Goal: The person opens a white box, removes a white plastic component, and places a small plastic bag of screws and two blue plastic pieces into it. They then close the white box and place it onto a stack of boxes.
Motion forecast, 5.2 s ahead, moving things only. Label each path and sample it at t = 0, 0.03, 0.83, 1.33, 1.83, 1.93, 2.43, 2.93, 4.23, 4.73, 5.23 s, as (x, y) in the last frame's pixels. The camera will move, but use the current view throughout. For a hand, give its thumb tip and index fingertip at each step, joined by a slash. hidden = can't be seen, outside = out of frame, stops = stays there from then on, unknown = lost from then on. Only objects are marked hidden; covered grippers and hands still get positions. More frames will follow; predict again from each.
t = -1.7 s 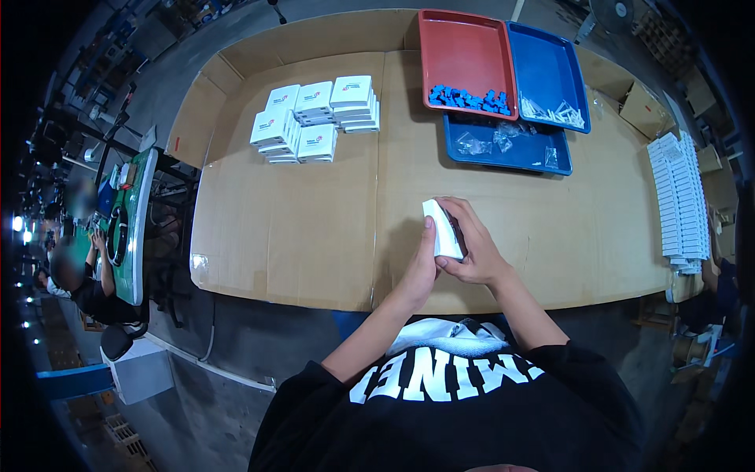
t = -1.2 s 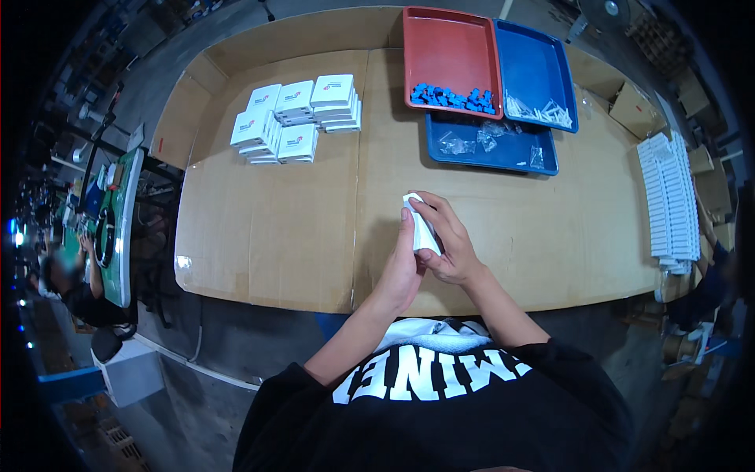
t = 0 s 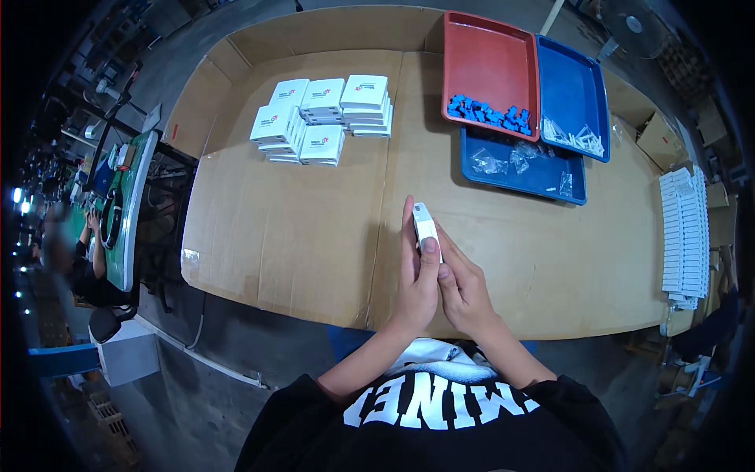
white plastic box base: (422, 230) (421, 231) (399, 242) (422, 245) (419, 241) (422, 245) (422, 253) (433, 230) (428, 234) (424, 227) (429, 231)
white plastic box lid: (433, 232) (432, 233) (411, 241) (434, 242) (430, 239) (433, 244) (436, 247) (447, 236) (438, 231) stops
left hand: (427, 239)/(412, 205) (426, 241)/(410, 206) (405, 261)/(388, 216) (436, 282)/(403, 213) (434, 278)/(403, 208) (443, 285)/(406, 207) (420, 285)/(413, 211) (435, 242)/(438, 197) (420, 229)/(435, 218) (427, 224)/(431, 221) (429, 225)/(447, 244)
right hand: (435, 266)/(433, 227) (434, 267)/(431, 228) (423, 273)/(415, 237) (420, 253)/(419, 228) (423, 250)/(418, 220) (425, 251)/(422, 219) (432, 257)/(423, 224) (448, 282)/(470, 215) (446, 265)/(444, 231) stops

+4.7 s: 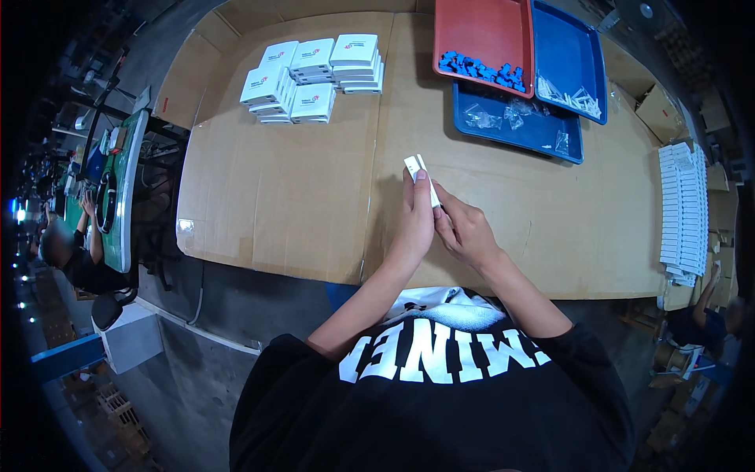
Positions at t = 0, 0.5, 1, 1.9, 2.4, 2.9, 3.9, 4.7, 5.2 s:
white plastic box base: (418, 177) (422, 181) (414, 187) (417, 190) (416, 208) (411, 215) (432, 223) (432, 273) (456, 280)
white plastic box lid: (429, 181) (436, 183) (427, 184) (443, 191) (444, 211) (441, 216) (459, 232) (457, 301) (476, 299)
left hand: (420, 173)/(425, 172) (422, 174)/(441, 195) (419, 183)/(422, 174) (414, 196)/(410, 151) (413, 231)/(411, 167) (410, 231)/(412, 176) (432, 276)/(420, 185) (426, 318)/(429, 229) (444, 240)/(475, 249)
right hand: (435, 212)/(434, 184) (439, 211)/(437, 187) (440, 215)/(438, 186) (423, 231)/(433, 183) (424, 253)/(433, 206) (428, 252)/(432, 211) (422, 244)/(433, 196) (441, 283)/(445, 240) (443, 317)/(456, 263)

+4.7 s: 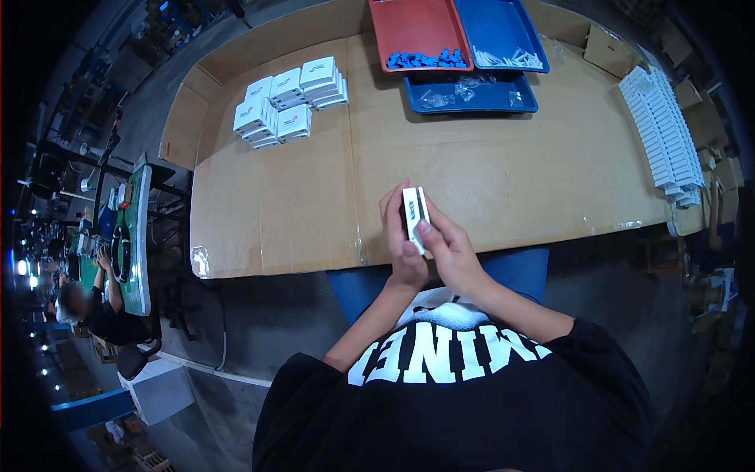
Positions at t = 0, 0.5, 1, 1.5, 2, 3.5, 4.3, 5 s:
white plastic box base: (412, 219) (442, 230) (428, 220) (427, 198) (426, 200) (433, 175) stops
white plastic box lid: (425, 212) (453, 227) (439, 215) (479, 153) (472, 197) (470, 158) stops
small clear plastic bag: hidden hidden hidden hidden hidden (458, 139) (420, 168) (427, 171)
left hand: (408, 246)/(399, 182) (420, 196)/(455, 203) (410, 196)/(440, 203) (405, 180)/(427, 176) (420, 228)/(401, 190) (426, 175)/(412, 152) (399, 158)/(406, 168) (424, 167)/(432, 167)
right hand: (421, 224)/(418, 192) (437, 265)/(431, 205) (426, 243)/(419, 193) (464, 162)/(476, 143) (467, 231)/(474, 219) (465, 132)/(462, 135) (436, 170)/(434, 173) (440, 170)/(437, 171)

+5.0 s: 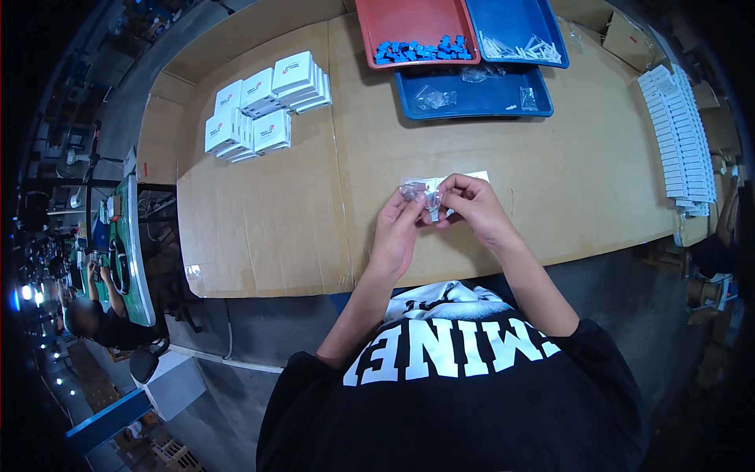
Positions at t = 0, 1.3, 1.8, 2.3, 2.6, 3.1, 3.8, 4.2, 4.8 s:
small clear plastic bag: (423, 197) (434, 217) (433, 236) (421, 229) (417, 240) (423, 238) (430, 210) (436, 208) (435, 214)
small white wall plug: hidden hidden hidden hidden hidden hidden (481, 125) (447, 188) hidden
left hand: (420, 196)/(429, 192) (435, 207)/(446, 209) (434, 213)/(450, 217) (409, 212)/(436, 221) (406, 221)/(431, 229) (409, 219)/(437, 227) (411, 194)/(439, 193) (421, 189)/(445, 194) (425, 192)/(447, 197)
right hand: (438, 196)/(435, 196) (442, 196)/(423, 196) (438, 213)/(425, 228) (516, 71)/(513, 68) (546, 57)/(545, 53) (540, 54)/(543, 50) (487, 129)/(483, 125) (452, 186)/(451, 184) (433, 203)/(430, 208)

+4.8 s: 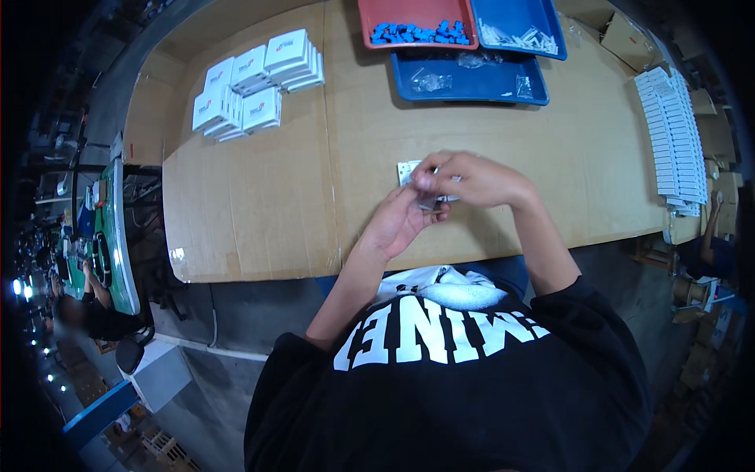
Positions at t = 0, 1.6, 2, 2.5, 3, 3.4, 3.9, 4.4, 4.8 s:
small clear plastic bag: (427, 197) (417, 212) (420, 195) (430, 197) (430, 198) (428, 206) (423, 220) stops
small white wall plug: hidden (496, 33) (477, 102) (437, 181) hidden hidden hidden hidden hidden
left hand: (418, 175)/(439, 180) (405, 195)/(434, 200) (404, 177)/(434, 178) (419, 178)/(443, 182) (420, 182)/(440, 183) (417, 189)/(443, 194) (410, 203)/(437, 212) stops
right hand: (426, 185)/(422, 191) (496, 34)/(495, 32) (486, 100)/(481, 96) (449, 178)/(444, 171) (435, 187)/(433, 197) (460, 136)/(455, 140) (500, 44)/(494, 41) (498, 41)/(493, 40) (496, 37)/(493, 33)

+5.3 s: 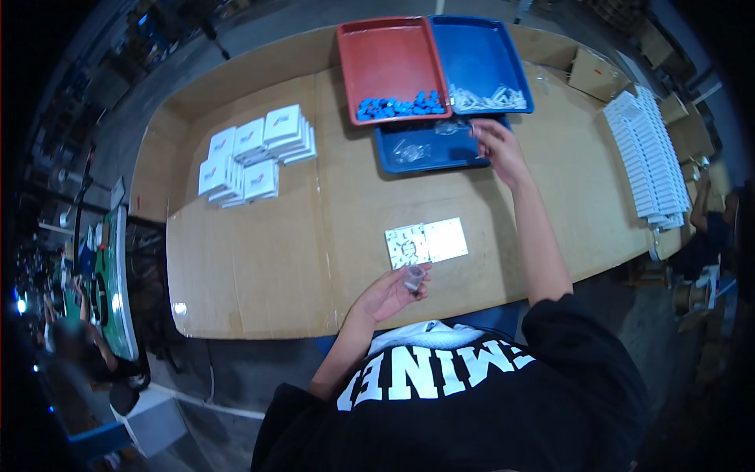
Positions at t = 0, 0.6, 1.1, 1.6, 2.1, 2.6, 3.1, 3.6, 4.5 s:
small clear plastic bag: (413, 278) (419, 256) (411, 265) (411, 254) (417, 297) (417, 276) (412, 279) (407, 261) (406, 267)
small white wall plug: (473, 130) (420, 243) hidden hidden hidden hidden hidden hidden hidden
small white wall plug: hidden hidden hidden hidden hidden (460, 106) (487, 92) (423, 225) (411, 261)
left hand: (401, 263)/(426, 265) (404, 242)/(427, 245) (403, 247)/(423, 246) (399, 243)/(424, 244) (411, 300)/(434, 285) (419, 269)/(433, 266) (405, 266)/(426, 263) (393, 248)/(418, 246) (394, 249)/(417, 253)
right hand: (475, 131)/(471, 125) (430, 242)/(428, 239) (411, 254)/(411, 265) (422, 231)/(425, 243) (469, 145)/(469, 145) (464, 107)/(464, 104) (496, 90)/(490, 87) (432, 225)/(429, 220) (420, 254)/(411, 248)

